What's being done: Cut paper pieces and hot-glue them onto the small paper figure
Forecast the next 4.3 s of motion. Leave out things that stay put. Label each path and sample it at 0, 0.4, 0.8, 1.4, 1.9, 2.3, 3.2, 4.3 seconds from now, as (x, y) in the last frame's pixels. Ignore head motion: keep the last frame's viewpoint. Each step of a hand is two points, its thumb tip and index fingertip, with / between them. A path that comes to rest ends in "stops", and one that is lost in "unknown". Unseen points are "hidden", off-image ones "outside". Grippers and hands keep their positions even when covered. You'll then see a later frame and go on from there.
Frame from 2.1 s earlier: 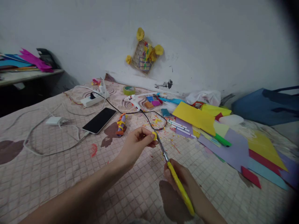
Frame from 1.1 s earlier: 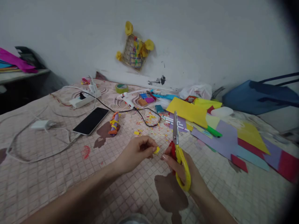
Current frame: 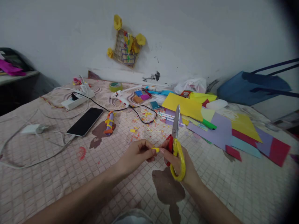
scissors with yellow and red handles: (175, 142) (171, 145) (172, 142) (162, 151) (158, 153) (158, 154) (168, 145) (168, 147)
small yellow paper piece: (156, 150) (150, 139) (155, 152) (147, 135) (142, 130) (143, 131) (152, 146) (149, 137)
left hand: (159, 151)/(154, 153) (152, 140)/(150, 144) (157, 153)/(155, 153) (147, 134)/(145, 137) (143, 130)/(142, 134) (143, 131)/(142, 133) (152, 145)/(150, 147) (149, 138)/(147, 140)
right hand: (160, 148)/(163, 150) (158, 150)/(161, 153) (158, 150)/(160, 150) (154, 156)/(157, 162) (152, 161)/(154, 166) (153, 161)/(157, 168) (157, 154)/(161, 156) (160, 150)/(159, 156)

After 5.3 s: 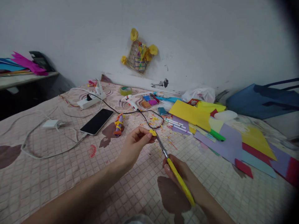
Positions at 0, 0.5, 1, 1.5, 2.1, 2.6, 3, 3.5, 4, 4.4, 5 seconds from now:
right hand: (164, 166)/(166, 172) (163, 166)/(169, 173) (163, 166)/(168, 172) (164, 167)/(170, 173) (165, 168)/(171, 173) (166, 169)/(173, 172) stops

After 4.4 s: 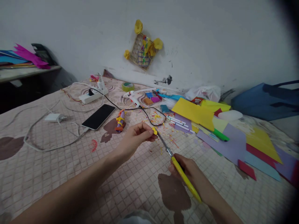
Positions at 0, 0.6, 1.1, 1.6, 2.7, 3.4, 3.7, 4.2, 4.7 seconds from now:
scissors with yellow and red handles: (173, 159) (173, 159) (172, 159) (171, 160) (178, 151) (180, 148) (186, 145) (184, 146) (182, 145)
small yellow paper piece: (155, 131) (154, 130) (152, 131) (151, 134) (147, 137) (160, 150) (135, 145) stops
small yellow paper piece: hidden hidden hidden hidden hidden (143, 131) (143, 131) (152, 139) (163, 148)
left hand: (155, 132)/(153, 133) (154, 131)/(152, 133) (153, 132)/(150, 133) (153, 134)/(149, 135) (149, 138)/(145, 140) (159, 150)/(156, 150) (135, 135)/(136, 137) (143, 130)/(145, 131) (164, 151)/(159, 152)
right hand: (167, 167)/(175, 173) (167, 167)/(174, 172) (167, 167)/(173, 173) (166, 168)/(172, 173) (172, 156)/(177, 161) (167, 155)/(167, 154) (174, 150)/(172, 152) (172, 151)/(171, 153) (168, 151)/(169, 149)

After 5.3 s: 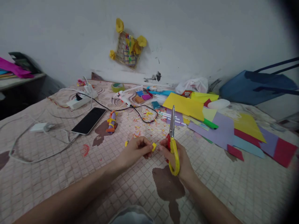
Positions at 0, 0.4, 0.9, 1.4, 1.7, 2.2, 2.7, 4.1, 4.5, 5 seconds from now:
scissors with yellow and red handles: (172, 139) (164, 145) (173, 139) (175, 139) (167, 145) (162, 151) stops
small yellow paper piece: (154, 147) (148, 138) (156, 149) (156, 136) (149, 131) (145, 127) stops
left hand: (156, 147)/(151, 149) (150, 138)/(147, 141) (157, 152)/(156, 145) (158, 136)/(154, 138) (150, 131)/(147, 134) (146, 128)/(144, 130) stops
right hand: (158, 146)/(161, 146) (157, 151)/(159, 155) (159, 147)/(161, 146) (166, 142)/(165, 147) (160, 150)/(159, 155) (156, 157)/(157, 161) (155, 159)/(159, 163) (155, 159)/(161, 164) stops

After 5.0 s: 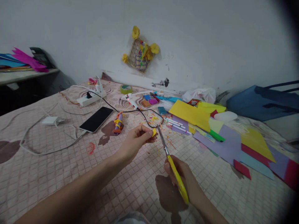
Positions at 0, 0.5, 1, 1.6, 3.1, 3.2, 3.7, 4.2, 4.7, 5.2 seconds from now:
scissors with yellow and red handles: (169, 157) (181, 150) (184, 149) (172, 156) (166, 159) stops
small yellow paper piece: (154, 132) (163, 148) (165, 151) (157, 136) (152, 131) stops
left hand: (155, 133)/(152, 135) (164, 147)/(160, 149) (167, 151)/(165, 150) (158, 137)/(156, 140) (154, 133)/(152, 134) stops
right hand: (161, 165)/(167, 172) (167, 158)/(170, 160) (169, 155)/(170, 156) (164, 160)/(165, 166) (160, 166)/(165, 173) stops

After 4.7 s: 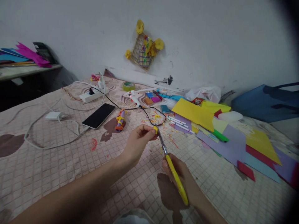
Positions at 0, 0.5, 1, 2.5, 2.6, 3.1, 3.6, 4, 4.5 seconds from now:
scissors with yellow and red handles: (168, 157) (168, 157) (168, 157) (191, 146) (192, 147) (188, 147) (177, 153) (170, 157) (169, 158)
small yellow paper piece: (156, 129) (156, 129) (156, 129) (171, 156) (171, 155) (169, 157) (162, 138) (158, 130) (158, 129)
left hand: (157, 130)/(155, 133) (157, 131)/(155, 132) (157, 130)/(155, 133) (166, 154)/(169, 155) (170, 157)/(168, 157) (172, 160)/(168, 159) (164, 139)/(159, 141) (159, 131)/(156, 133) (158, 131)/(156, 134)
right hand: (162, 165)/(167, 171) (161, 165)/(167, 171) (161, 164)/(167, 171) (174, 152)/(177, 153) (174, 152)/(177, 152) (171, 153)/(174, 153) (172, 156)/(167, 162) (164, 164)/(166, 170) (163, 165)/(167, 171)

